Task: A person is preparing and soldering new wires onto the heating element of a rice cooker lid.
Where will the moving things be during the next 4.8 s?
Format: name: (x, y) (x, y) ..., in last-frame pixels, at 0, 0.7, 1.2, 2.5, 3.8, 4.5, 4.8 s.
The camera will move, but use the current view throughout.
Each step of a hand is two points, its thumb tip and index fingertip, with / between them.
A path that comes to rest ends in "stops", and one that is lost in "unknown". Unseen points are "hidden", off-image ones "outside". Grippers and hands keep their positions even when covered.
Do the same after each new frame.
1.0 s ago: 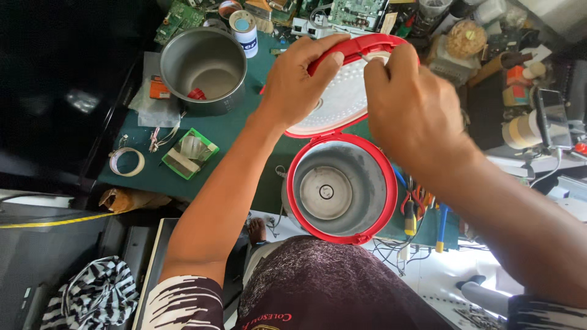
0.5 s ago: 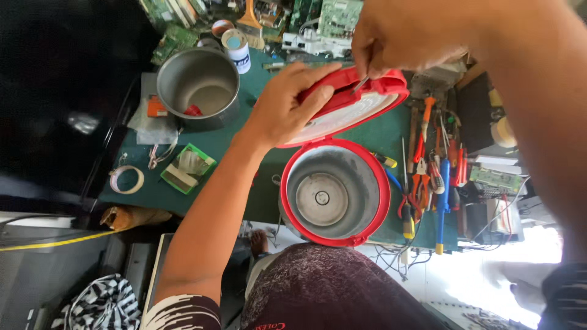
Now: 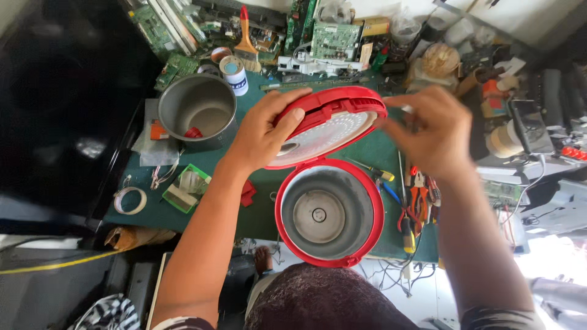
red plastic outer lid cover: (326, 97) (346, 152) (348, 149) (296, 110) (307, 109) (302, 114) (307, 118)
red-rimmed inner lid with dimpled metal heating plate: (328, 134) (342, 189) (341, 197) (332, 216) stops
thin metal prying tool: (366, 145) (401, 195) (401, 226) (374, 262) (393, 267) (407, 258) (393, 224)
left hand: (300, 116)/(310, 92) (318, 176)/(322, 144) (314, 176)/(315, 144) (252, 118)/(251, 94) (270, 101)/(278, 105) (273, 128)/(258, 110) (276, 134)/(267, 115)
right hand: (375, 119)/(386, 104) (386, 179)/(390, 183) (392, 204)/(396, 212) (379, 244)/(378, 243) (389, 268)/(397, 262) (405, 262)/(409, 257) (390, 231)/(396, 223)

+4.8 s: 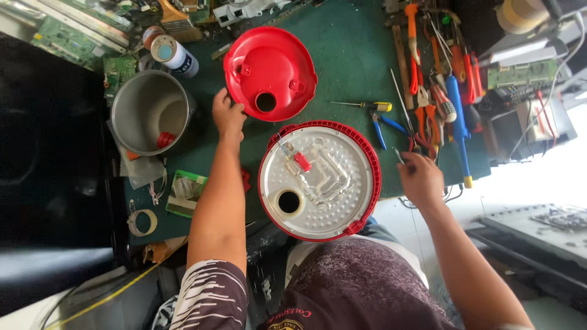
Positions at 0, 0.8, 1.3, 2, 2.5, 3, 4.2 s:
red plastic outer lid cover: (270, 73) (254, 86) (186, 73) (248, 96) (230, 79) (230, 90) (290, 168)
small red plastic latch piece: (302, 162) (297, 160) (307, 160) (377, 171) (340, 181) (335, 190) hidden
left hand: (243, 105)/(225, 88) (231, 122)/(214, 106) (171, 136)/(139, 115) (203, 176)/(171, 151) (186, 162)/(142, 135) (172, 171)/(124, 152) (273, 248)/(264, 213)
right hand: (398, 165)/(403, 155) (303, 166)/(310, 156) (303, 168)/(314, 157) (378, 175)/(386, 165) (333, 183)/(343, 175) (363, 137)/(362, 102) (344, 128)/(319, 96)

